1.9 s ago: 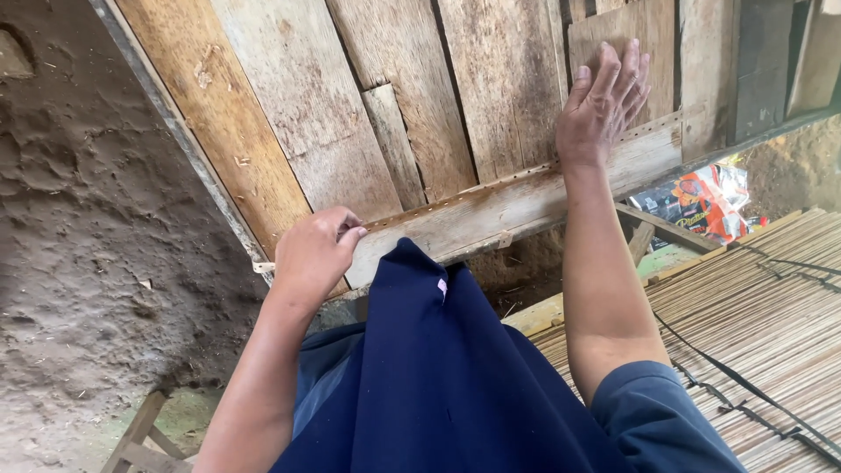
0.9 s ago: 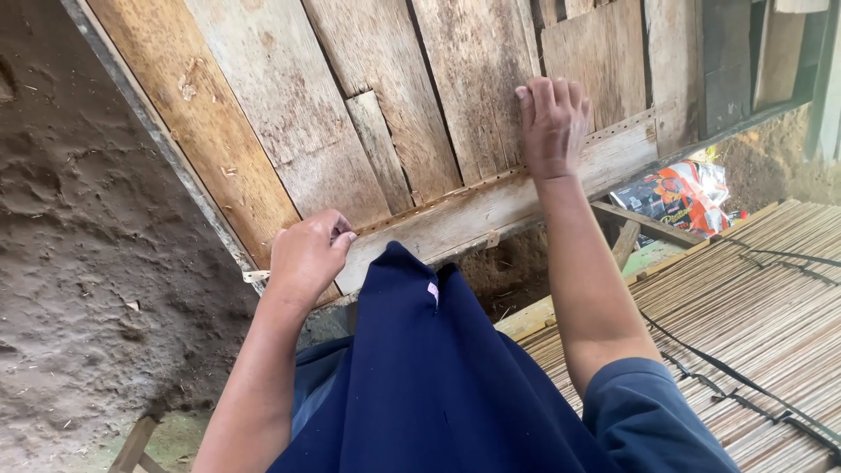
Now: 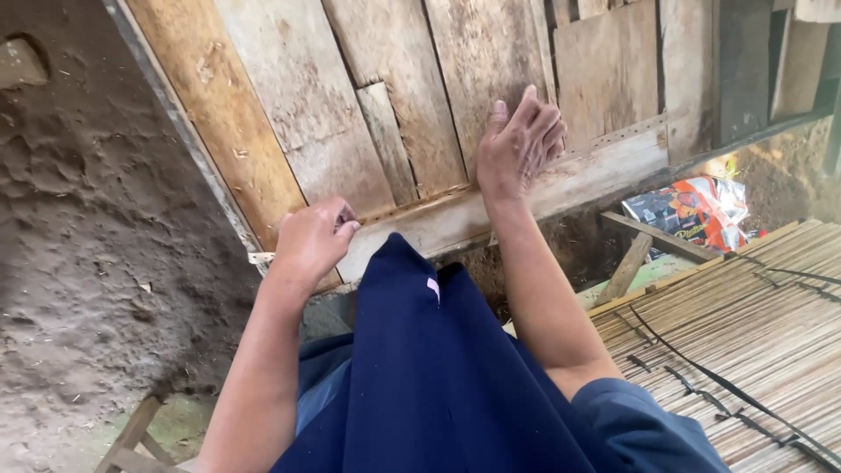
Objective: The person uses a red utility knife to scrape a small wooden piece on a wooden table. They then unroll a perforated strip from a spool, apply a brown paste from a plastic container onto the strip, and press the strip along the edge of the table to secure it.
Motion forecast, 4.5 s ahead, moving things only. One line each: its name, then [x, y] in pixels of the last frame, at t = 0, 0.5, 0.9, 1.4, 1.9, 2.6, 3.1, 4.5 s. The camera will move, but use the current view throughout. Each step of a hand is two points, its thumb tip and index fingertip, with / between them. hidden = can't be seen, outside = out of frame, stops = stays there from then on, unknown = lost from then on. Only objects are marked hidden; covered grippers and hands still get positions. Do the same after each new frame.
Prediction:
tan perforated strip: [381, 218] [374, 214] [373, 214] [369, 217] [371, 214] [369, 220] [370, 219] [351, 225]
left hand: [357, 227]/[354, 225] [351, 220]/[349, 229] [349, 221]/[347, 225] [352, 222]/[346, 225] [350, 223]/[345, 225] [353, 223]/[344, 225] [347, 223]/[347, 226] [339, 219]/[322, 214]
right hand: [499, 105]/[531, 91] [474, 110]/[505, 95] [456, 123]/[463, 101] [378, 137]/[386, 88] [372, 136]/[388, 88] [356, 151]/[361, 105] [386, 132]/[383, 90] [347, 141]/[364, 97]

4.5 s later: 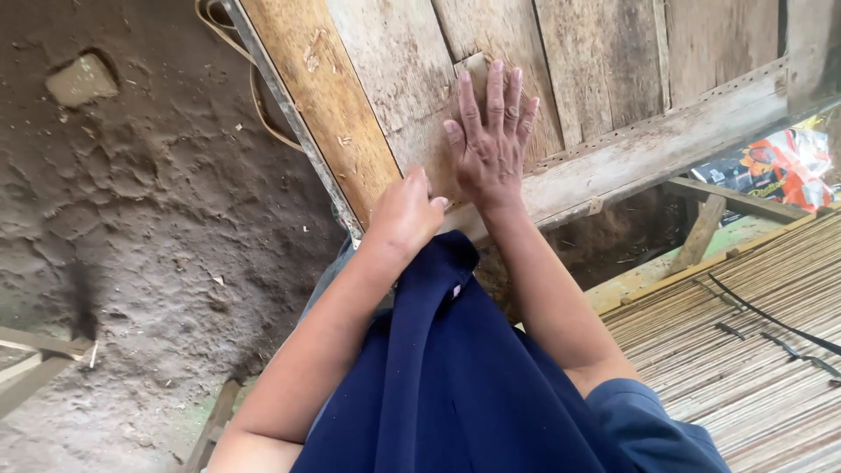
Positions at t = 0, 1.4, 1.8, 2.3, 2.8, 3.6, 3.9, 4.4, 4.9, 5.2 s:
tan perforated strip: [453, 206] [362, 250] [353, 244] [363, 247] [355, 251] [328, 274] [313, 269] [320, 229] [366, 244] [345, 255]
left hand: [442, 201]/[423, 197] [323, 258]/[332, 266] [325, 259]/[336, 232] [349, 263]/[339, 275] [330, 268]/[338, 257] [303, 309]/[309, 284] [259, 291]/[258, 293] [273, 291]/[275, 260] [339, 239]/[339, 250] [321, 262]/[333, 268]

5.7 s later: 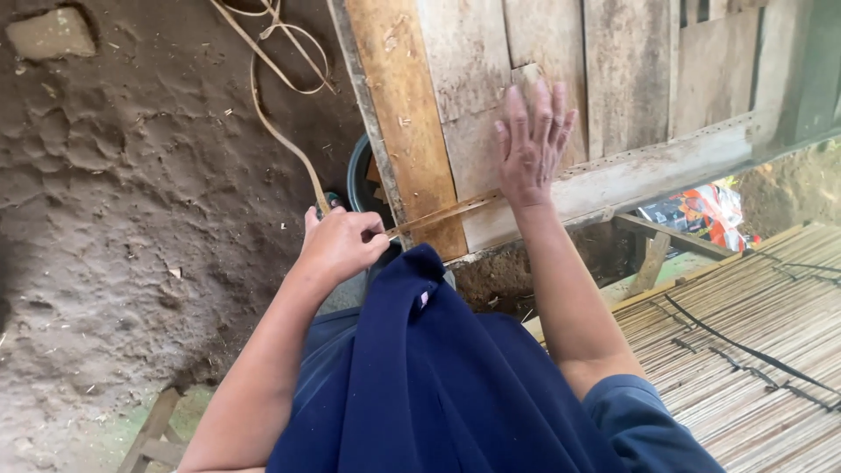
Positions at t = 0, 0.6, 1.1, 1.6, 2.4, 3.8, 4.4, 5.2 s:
tan perforated strip: [402, 229] [406, 227] [404, 228] [402, 229] [420, 163] [435, 108] [454, 108] [562, 86]
left hand: [379, 237]/[378, 254] [381, 232]/[378, 249] [386, 234]/[384, 242] [390, 243]/[385, 251] [423, 217]/[419, 175] [556, 138]/[534, 83] [568, 139]/[536, 88] [658, 105]/[672, 69]
right hand: [500, 119]/[514, 85] [485, 119]/[516, 82] [455, 129]/[473, 89] [423, 144]/[441, 101] [502, 121]/[529, 80] [583, 93]/[614, 56] [666, 69]/[712, 32] [704, 63]/[748, 26]

